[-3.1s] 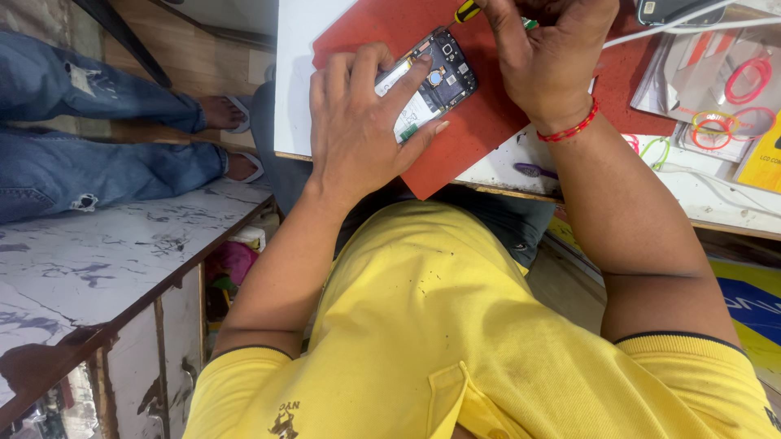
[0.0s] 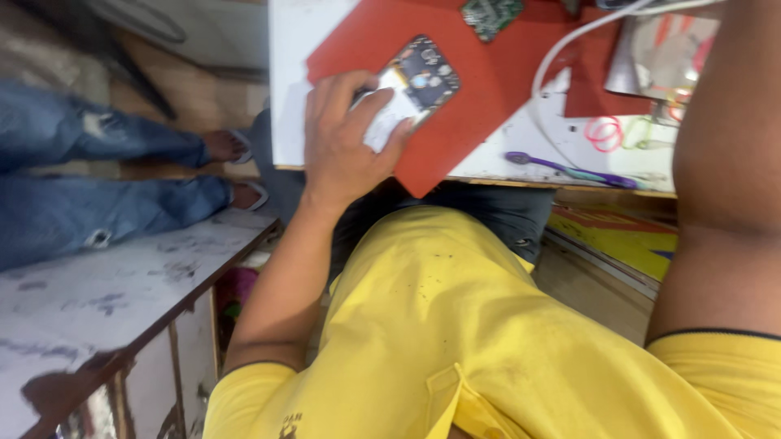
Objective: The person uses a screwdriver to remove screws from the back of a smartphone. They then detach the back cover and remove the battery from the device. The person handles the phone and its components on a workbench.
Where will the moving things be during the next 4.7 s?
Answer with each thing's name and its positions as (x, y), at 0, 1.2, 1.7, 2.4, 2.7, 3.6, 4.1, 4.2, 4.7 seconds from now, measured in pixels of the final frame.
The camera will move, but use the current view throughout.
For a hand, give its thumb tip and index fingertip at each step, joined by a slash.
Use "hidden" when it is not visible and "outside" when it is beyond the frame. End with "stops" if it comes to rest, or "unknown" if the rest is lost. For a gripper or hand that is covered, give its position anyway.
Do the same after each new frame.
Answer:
smartphone with exposed battery: (400, 98) (382, 103) (359, 111) (392, 96) (393, 94) (364, 86) (351, 100) stops
left hand: (408, 124)/(389, 94) (366, 105)/(358, 82) (305, 88)/(310, 92) (393, 113)/(368, 95) (392, 114)/(367, 96) (347, 72)/(348, 72) (332, 101)/(303, 106) (341, 112)/(314, 107) (380, 145)/(374, 134)
right hand: (559, 31)/(568, 3) (517, 67)/(519, 61) (489, 81)/(481, 81) (479, 86)/(474, 86) (478, 84)/(469, 81) (456, 90)/(457, 94) (417, 105)/(419, 105) (417, 106)/(418, 106) (412, 115)/(410, 113)

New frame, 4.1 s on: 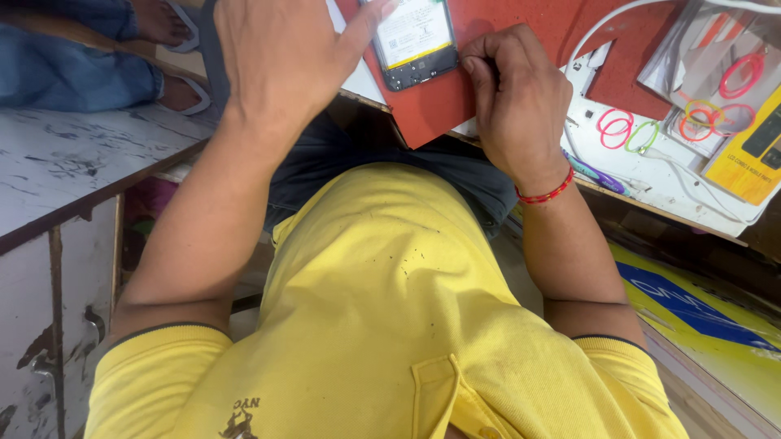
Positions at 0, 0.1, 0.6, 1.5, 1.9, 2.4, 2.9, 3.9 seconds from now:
smartphone with exposed battery: (409, 22) (407, 21) (407, 19) (409, 21) (411, 11) (409, 4) (407, 5) (420, 10)
black and yellow screwdriver: hidden hidden hidden (583, 91) (592, 54) (559, 70) (551, 65) (558, 40)
left hand: (384, 13)/(342, 5) (390, 33)/(358, 12) (419, 92)/(418, 76) (416, 92)/(417, 75) (420, 84)/(425, 70) (419, 84)/(425, 72) (418, 82)/(425, 70) (426, 85)/(435, 69)
right hand: (472, 58)/(476, 59) (472, 59)/(474, 60) (463, 68)/(465, 65) (616, 55)/(632, 36) (555, 49)/(668, 39) (517, 56)/(612, 73) (511, 56)/(600, 70) (524, 63)/(560, 47)

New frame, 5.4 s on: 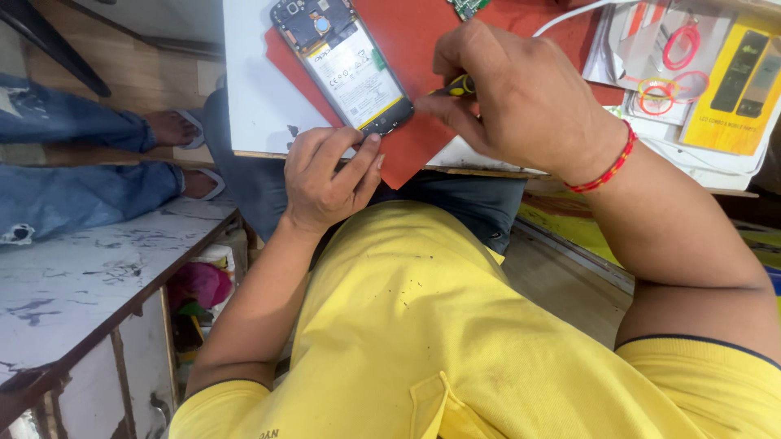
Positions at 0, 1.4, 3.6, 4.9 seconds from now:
smartphone with exposed battery: (343, 61) (343, 67) (336, 64) (345, 89)

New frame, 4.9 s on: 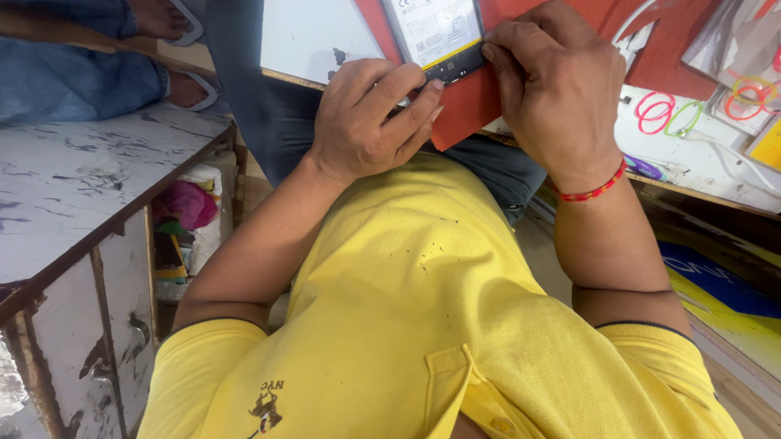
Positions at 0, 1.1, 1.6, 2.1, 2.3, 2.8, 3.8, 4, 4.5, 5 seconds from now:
smartphone with exposed battery: (433, 19) outside (437, 11) (435, 15) (435, 15) (437, 17) (432, 22) (432, 24) (428, 23) (424, 32)
black and yellow screwdriver: hidden (612, 35) (622, 64) (592, 69) (588, 70) (595, 68) (525, 40) (512, 54) (498, 74) (523, 45)
right hand: (497, 49)/(498, 43) (623, 19)/(703, 9) (591, 52)/(707, 66) (557, 61)/(654, 82) (556, 61)/(651, 81) (562, 58)/(662, 80) (540, 55)/(526, 38) (526, 57)/(513, 45) (494, 74)/(508, 59) (510, 51)/(499, 43)

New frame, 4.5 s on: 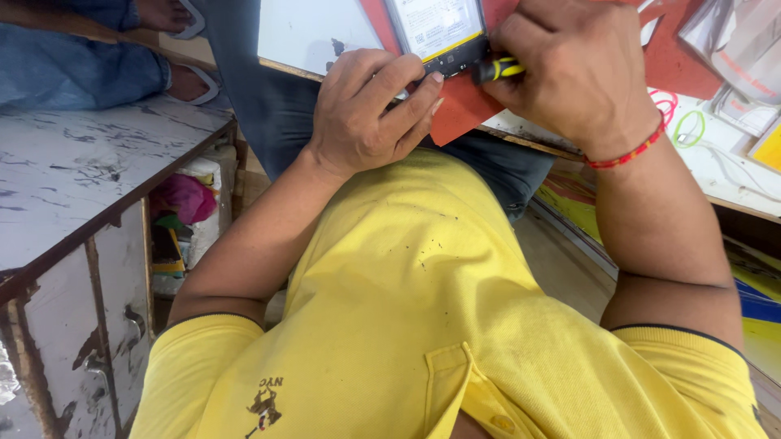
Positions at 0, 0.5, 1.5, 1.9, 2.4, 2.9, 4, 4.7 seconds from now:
smartphone with exposed battery: (434, 15) (430, 24) (430, 23) (428, 21) (448, 14) (451, 13) (449, 16) (455, 24)
black and yellow screwdriver: (503, 68) (528, 40) (528, 60) (638, 23) (623, 14) (613, 50) (596, 50) (580, 30)
left hand: (429, 95)/(439, 81) (425, 99)/(431, 85) (424, 97)/(430, 82) (426, 103)/(431, 84) (475, 82)/(485, 21) (474, 80)/(479, 21) (471, 79)/(476, 18) (470, 79)/(486, 23)
right hand: (499, 68)/(514, 53) (515, 45)/(504, 37) (513, 51)/(492, 40) (590, 13)/(597, 1) (608, 38)/outside (567, 45)/(697, 47) (557, 42)/(671, 50) (563, 44)/(593, 15)

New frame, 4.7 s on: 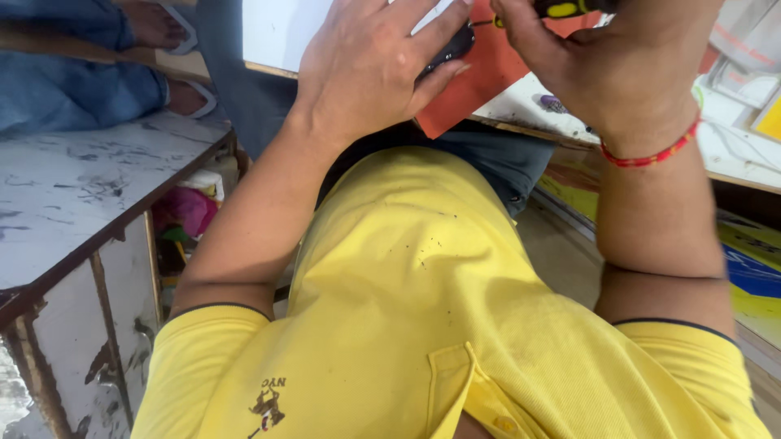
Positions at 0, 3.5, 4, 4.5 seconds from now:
smartphone with exposed battery: (430, 12) hidden outside outside

